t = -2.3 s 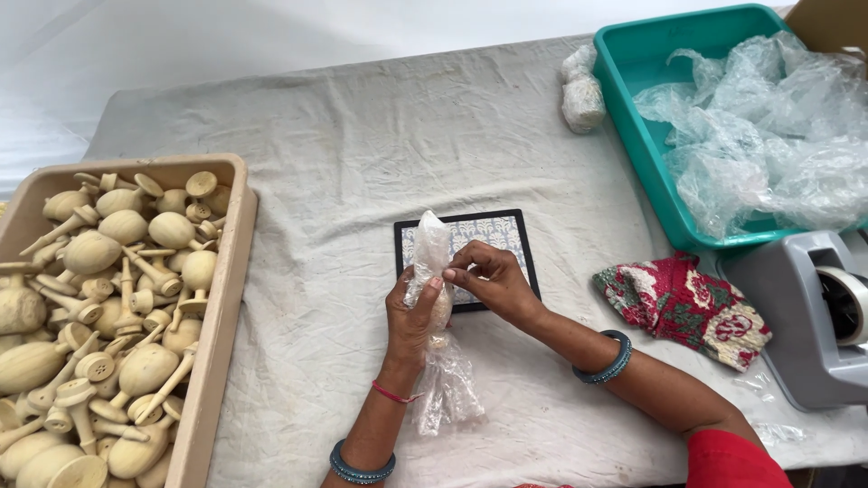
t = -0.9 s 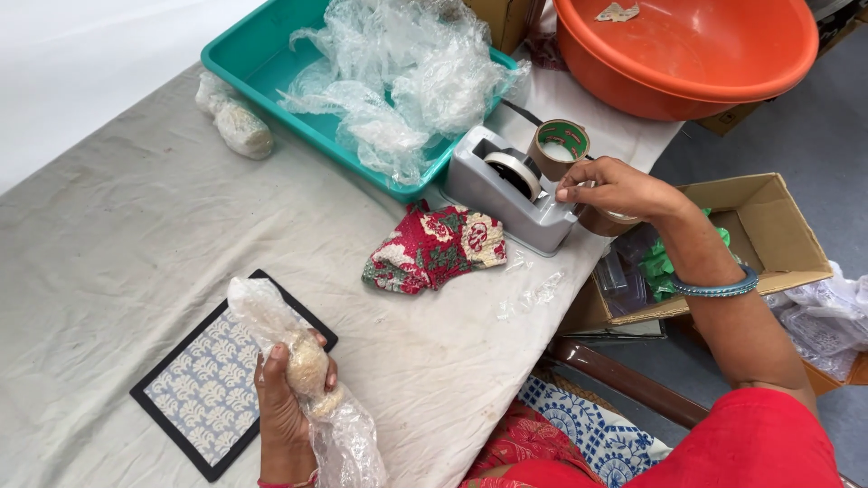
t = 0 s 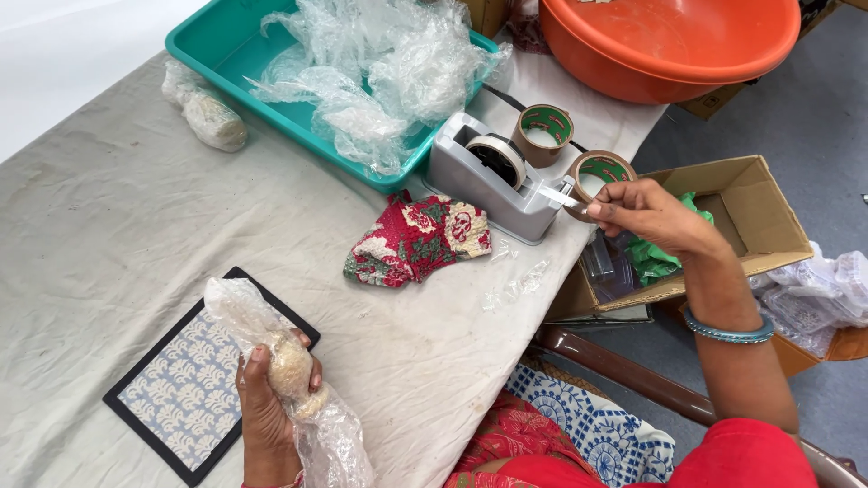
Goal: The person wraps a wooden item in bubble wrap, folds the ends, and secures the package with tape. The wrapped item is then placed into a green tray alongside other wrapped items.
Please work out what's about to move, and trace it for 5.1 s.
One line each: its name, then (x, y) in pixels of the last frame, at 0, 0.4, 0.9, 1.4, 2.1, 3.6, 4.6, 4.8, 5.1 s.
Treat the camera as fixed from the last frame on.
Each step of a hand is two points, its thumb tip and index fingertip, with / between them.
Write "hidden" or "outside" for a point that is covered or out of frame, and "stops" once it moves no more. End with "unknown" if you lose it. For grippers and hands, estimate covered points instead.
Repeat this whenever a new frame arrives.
wooden item in bubble wrap: (289, 366) (294, 369) (313, 358) (307, 355) (312, 356) (307, 397) (238, 376) (197, 370) (151, 388)
strip of clear tape: (562, 199) (564, 207) (423, 314) (303, 328) (316, 329) hidden hidden hidden hidden
left hand: (260, 343)/(278, 324) (266, 349)/(282, 323) (294, 334)/(303, 317) (303, 332)/(308, 317) (293, 336)/(308, 318) (271, 378)/(326, 362) (183, 365)/(232, 327) (145, 375)/(176, 333) (96, 394)/(119, 364)
right hand: (594, 212)/(594, 222) (569, 212)/(582, 223) (430, 327)/(432, 313) (301, 335)/(324, 317) (322, 331)/(328, 321) (316, 358)/(306, 338) (271, 298)/(258, 293) (254, 360)/(238, 329) (242, 458)/(201, 369)

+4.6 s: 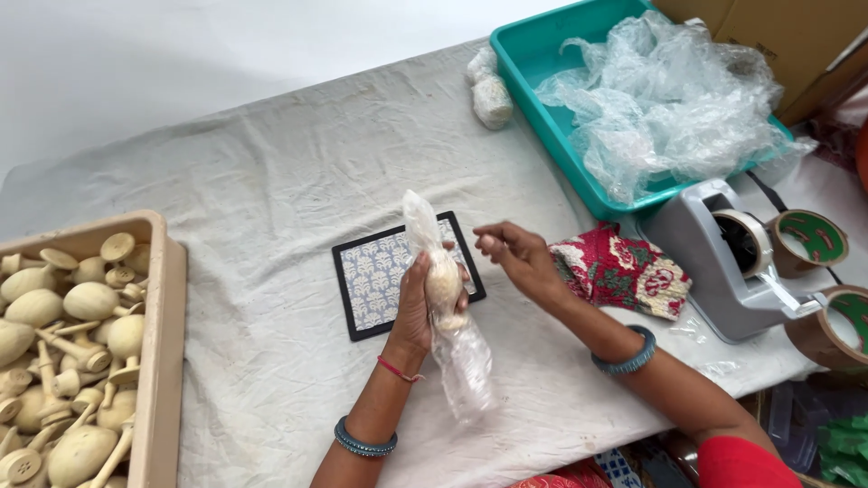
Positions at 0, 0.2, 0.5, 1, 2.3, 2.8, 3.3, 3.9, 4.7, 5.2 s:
wooden item in bubble wrap: (442, 282) (420, 261) (390, 255) (388, 256) (430, 230) (392, 219) (408, 224) (432, 236) (406, 229) (401, 233)
left hand: (422, 251)/(452, 247) (399, 242)/(417, 230) (369, 237)/(377, 230) (370, 240)/(365, 230) (442, 262)/(433, 240) (407, 246)/(405, 228) (419, 255)/(419, 236) (435, 272)/(448, 258) (423, 260)/(413, 239) (424, 261)/(416, 239)
right hand: (485, 244)/(475, 236) (457, 278)/(453, 252) (412, 341)/(422, 262) (407, 298)/(418, 254) (444, 266)/(443, 262) (442, 269)/(441, 246) (459, 265)/(453, 255) (467, 263)/(451, 244) (437, 270)/(446, 265) (446, 252)/(443, 251)

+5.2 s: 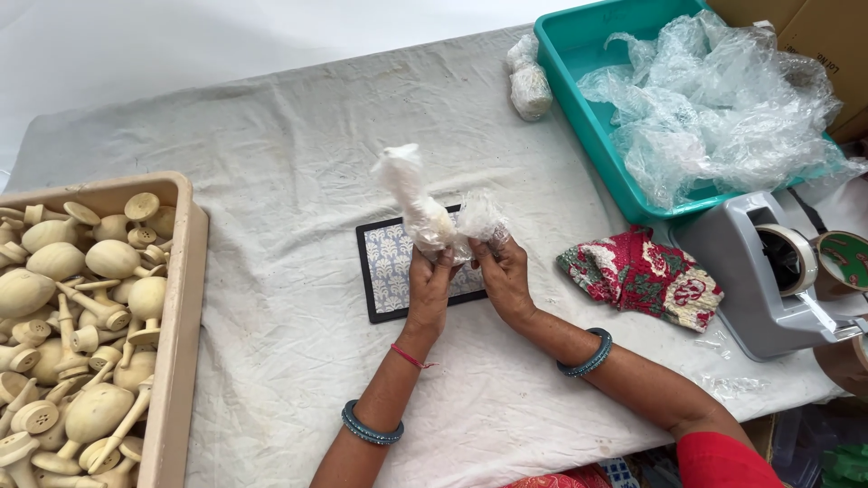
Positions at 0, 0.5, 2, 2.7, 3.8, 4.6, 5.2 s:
wooden item in bubble wrap: (426, 217) (445, 223) (467, 235) (480, 228) (451, 220) (443, 213) (429, 220)
left hand: (448, 247)/(440, 225) (457, 256)/(447, 228) (465, 285)/(474, 265) (461, 267)/(469, 260) (464, 256)/(398, 202) (443, 258)/(410, 209) (447, 250)/(422, 217)
right hand: (471, 240)/(467, 239) (481, 225)/(469, 233) (443, 272)/(446, 222) (461, 245)/(462, 207) (430, 226)/(433, 219) (422, 217)/(418, 207) (442, 239)/(453, 216)

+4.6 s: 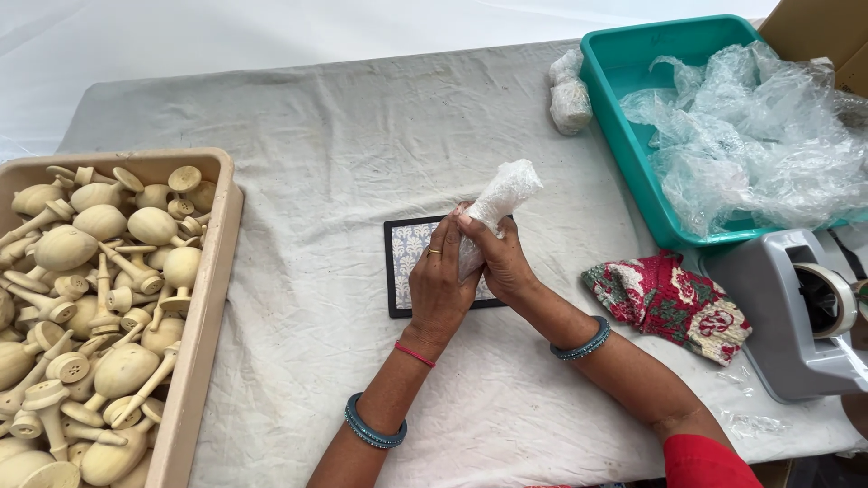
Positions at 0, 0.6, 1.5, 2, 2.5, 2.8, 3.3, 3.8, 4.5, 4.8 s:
wooden item in bubble wrap: (486, 217) (470, 222) (473, 236) (487, 246) (489, 252) (484, 251) (491, 246) (488, 251) (489, 251) (497, 244)
left hand: (480, 261)/(454, 210) (486, 253)/(463, 218) (481, 264)/(475, 240) (497, 282)/(490, 260) (492, 270)/(484, 250) (499, 285)/(477, 243) (479, 257)/(478, 235) (475, 262)/(477, 238) (486, 263)/(481, 238) (495, 267)/(489, 236)
right hand: (466, 218)/(459, 209) (481, 242)/(493, 220) (490, 264)/(479, 240) (496, 272)/(496, 269) (497, 282)/(495, 262) (493, 281)/(477, 250) (502, 272)/(503, 237) (493, 269)/(480, 243) (515, 276)/(494, 260) (531, 253)/(546, 220)

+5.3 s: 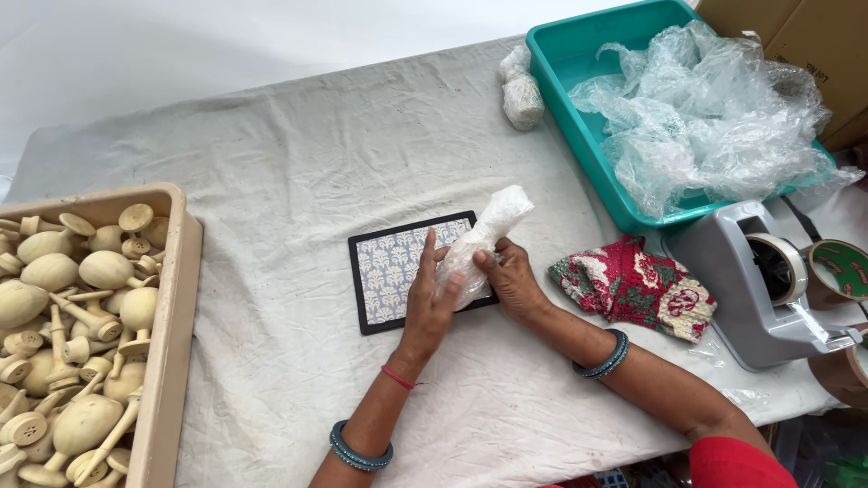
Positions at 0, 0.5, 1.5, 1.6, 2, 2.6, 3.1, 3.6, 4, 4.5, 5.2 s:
wooden item in bubble wrap: (473, 249) (474, 250) (475, 245) (470, 248) (442, 240) (435, 242) (442, 265) (444, 260) (457, 256) stops
left hand: (466, 276)/(426, 230) (470, 278)/(454, 250) (476, 279)/(455, 247) (476, 281)/(456, 244) (452, 275)/(428, 245) (445, 273)/(421, 248) (436, 286)/(425, 263) (435, 281)/(426, 260) (454, 288)/(439, 264) (449, 293)/(430, 266) (456, 287)/(437, 261)
right hand: (478, 254)/(470, 243) (478, 257)/(473, 244) (474, 250)/(471, 238) (470, 250)/(468, 240) (439, 244)/(439, 238) (458, 194)/(457, 186) (468, 219)/(443, 218) (495, 223)/(474, 197) (519, 218)/(509, 207) (579, 321)/(571, 308) (832, 323)/(817, 328)

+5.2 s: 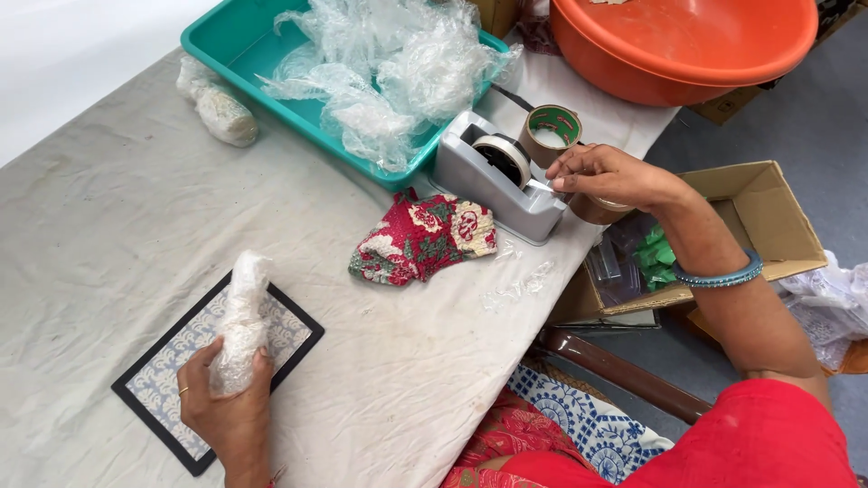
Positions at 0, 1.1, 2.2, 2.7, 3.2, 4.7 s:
wooden item in bubble wrap: (241, 329) (218, 345) (235, 335) (233, 329) (238, 331) (230, 332)
strip of clear tape: (542, 186) (568, 215) (320, 341) (253, 331) (260, 337) hidden
left hand: (264, 353)/(223, 344) (232, 367)/(196, 361) (261, 355)/(213, 348) (260, 347)/(219, 338) (255, 348)/(231, 332) (257, 353)/(204, 337)
right hand: (560, 183)/(556, 191) (579, 221)/(579, 229) (322, 349)/(337, 343) (250, 334)/(284, 329) (261, 337)/(276, 332) (269, 327)/(272, 277)

